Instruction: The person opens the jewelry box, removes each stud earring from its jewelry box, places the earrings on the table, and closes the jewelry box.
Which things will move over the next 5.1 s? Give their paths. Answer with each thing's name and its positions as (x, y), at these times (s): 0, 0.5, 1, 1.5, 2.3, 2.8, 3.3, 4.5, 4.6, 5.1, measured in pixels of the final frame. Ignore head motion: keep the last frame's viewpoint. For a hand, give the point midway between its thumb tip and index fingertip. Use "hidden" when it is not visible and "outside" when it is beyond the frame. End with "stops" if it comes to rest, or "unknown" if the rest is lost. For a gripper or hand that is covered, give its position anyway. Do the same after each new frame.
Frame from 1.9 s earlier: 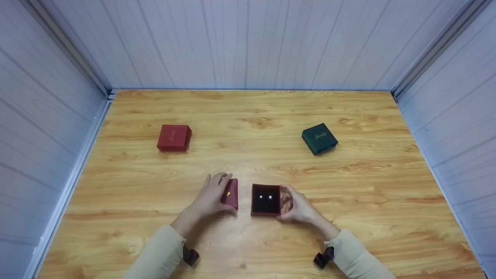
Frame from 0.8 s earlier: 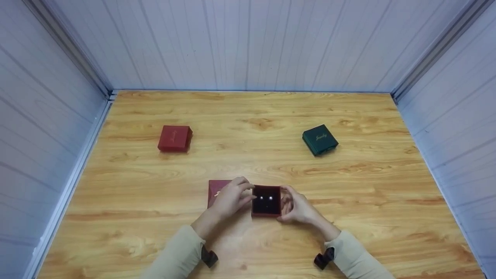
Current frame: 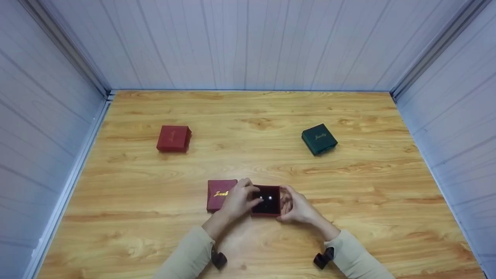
pearl stud earring: (261, 198) (261, 198) (261, 198) (261, 196) (260, 183) (258, 169) (255, 159) (256, 144) (255, 143) hidden
left hand: (259, 194) (260, 195) (260, 197) (259, 195) (257, 182) (255, 167) (251, 158) (252, 143) (252, 143) (253, 139)

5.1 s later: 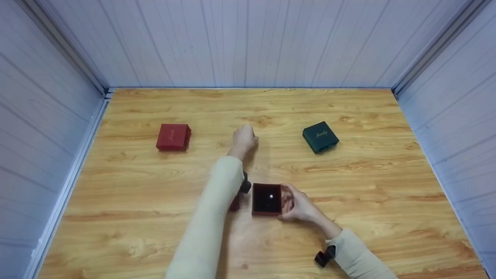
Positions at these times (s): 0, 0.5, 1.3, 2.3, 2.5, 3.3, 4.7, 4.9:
left hand: (254, 138) (255, 135) (253, 136) (256, 132) (257, 134) (265, 141) (268, 178) (268, 184)

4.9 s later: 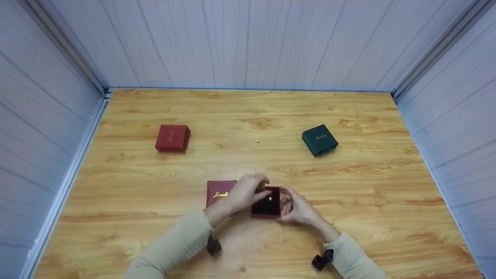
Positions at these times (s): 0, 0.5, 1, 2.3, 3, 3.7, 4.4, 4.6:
pearl stud earring: (270, 198) (270, 198) (270, 199) (270, 199) (269, 197) (267, 189) (263, 174) (261, 170)
left hand: (267, 187) (267, 195) (267, 198) (268, 198) (268, 197) (266, 190) (262, 174) (260, 169)

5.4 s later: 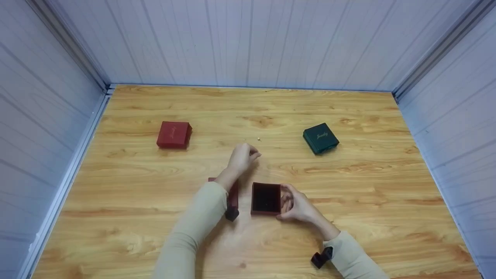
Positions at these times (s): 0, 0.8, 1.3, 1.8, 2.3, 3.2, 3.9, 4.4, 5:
left hand: (257, 153) (255, 149) (256, 148) (257, 145) (256, 147) (252, 149) (246, 158) (242, 164) (234, 175)

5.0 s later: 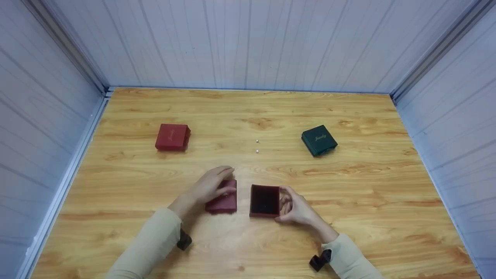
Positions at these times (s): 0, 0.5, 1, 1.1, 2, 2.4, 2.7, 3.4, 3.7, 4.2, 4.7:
maroon jewelry box lid with gold lettering: (222, 195) (222, 195) (221, 195) (221, 195) (222, 194) (228, 194) (235, 194) (249, 196) (256, 197) (262, 198) (265, 199)
left hand: (232, 178) (229, 189) (227, 195) (227, 195) (228, 194) (234, 194) (240, 194) (254, 196) (261, 196) (267, 197) (271, 199)

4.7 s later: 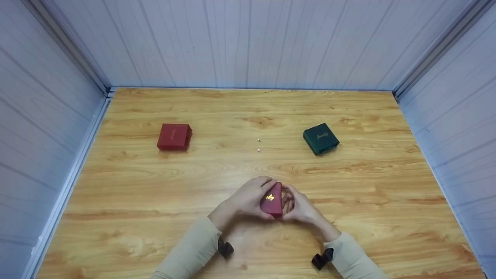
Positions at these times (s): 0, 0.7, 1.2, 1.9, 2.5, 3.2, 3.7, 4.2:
left hand: (272, 197) (273, 198) (273, 199) (272, 199) (267, 189) (227, 157) (201, 145) (184, 138)
right hand: (277, 200) (277, 200) (278, 201) (280, 201) (278, 201) (262, 201) (255, 202) (253, 201)

